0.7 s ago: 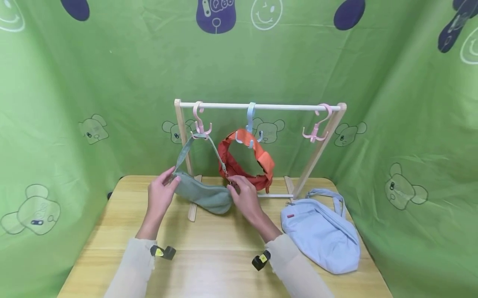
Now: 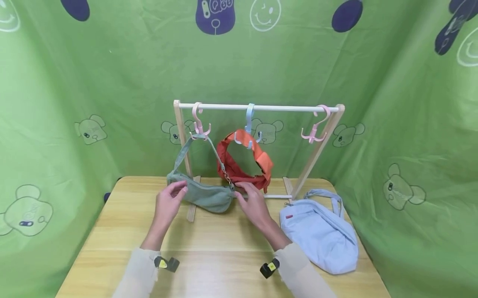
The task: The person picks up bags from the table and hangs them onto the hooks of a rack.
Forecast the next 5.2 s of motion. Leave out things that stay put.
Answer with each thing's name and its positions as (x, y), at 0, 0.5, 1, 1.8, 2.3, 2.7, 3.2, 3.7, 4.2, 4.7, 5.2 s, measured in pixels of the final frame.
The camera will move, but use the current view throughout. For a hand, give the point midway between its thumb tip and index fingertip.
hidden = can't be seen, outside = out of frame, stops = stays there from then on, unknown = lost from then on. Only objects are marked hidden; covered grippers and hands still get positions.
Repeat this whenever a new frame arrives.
left hand: (200, 185) (213, 195) (221, 199) (236, 201) (245, 204) (251, 207) (259, 210) (268, 214) (276, 219) (285, 223) (290, 227)
right hand: (247, 187) (257, 192) (267, 198) (301, 201) (318, 204) (324, 205) (334, 205) (344, 205) (346, 203) (345, 203) (344, 207)

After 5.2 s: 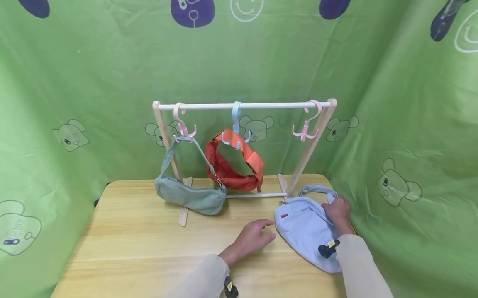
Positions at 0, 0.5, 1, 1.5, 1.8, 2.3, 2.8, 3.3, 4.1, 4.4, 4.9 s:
light blue bag: (312, 231) (312, 230) (310, 230) (310, 232) (309, 234) (305, 239) (296, 247) (288, 254) (281, 261) (280, 264) (281, 265)
left hand: (285, 227) (291, 229) (292, 225) (292, 220) (295, 217) (297, 210) (299, 208) (294, 202) (289, 205) (287, 203) (283, 202)
right hand: (341, 203) (338, 207) (339, 208) (337, 207) (335, 206) (326, 209) (312, 213) (300, 212) (296, 204) (292, 204) (286, 203)

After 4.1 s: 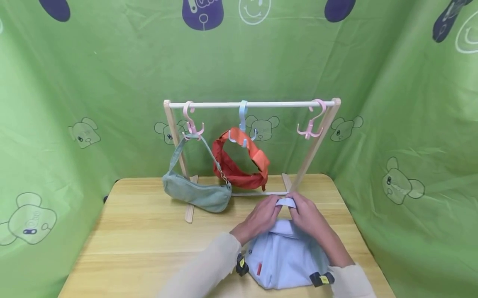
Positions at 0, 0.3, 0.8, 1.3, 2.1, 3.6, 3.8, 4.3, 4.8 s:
light blue bag: (285, 255) (286, 257) (286, 259) (286, 259) (285, 250) (314, 202) (316, 200) (309, 183) (303, 171)
left hand: (293, 202) (291, 200) (287, 199) (286, 204) (284, 206) (327, 150) (328, 145) (319, 127) (312, 118)
right hand: (300, 201) (296, 201) (291, 200) (295, 200) (307, 197) (353, 163) (353, 159) (347, 144) (340, 134)

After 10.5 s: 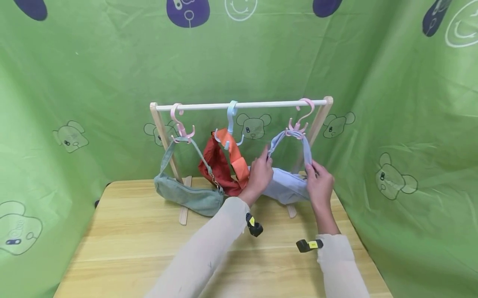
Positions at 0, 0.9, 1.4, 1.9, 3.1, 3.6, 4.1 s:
light blue bag: (288, 186) (286, 185) (280, 178) (278, 179) (278, 182) (279, 184) hidden
left hand: (280, 151) (278, 171) (278, 183) (276, 194) (240, 200) (223, 203) unknown
right hand: (320, 162) (325, 173) (322, 178) (318, 183) (311, 189) (308, 191) unknown

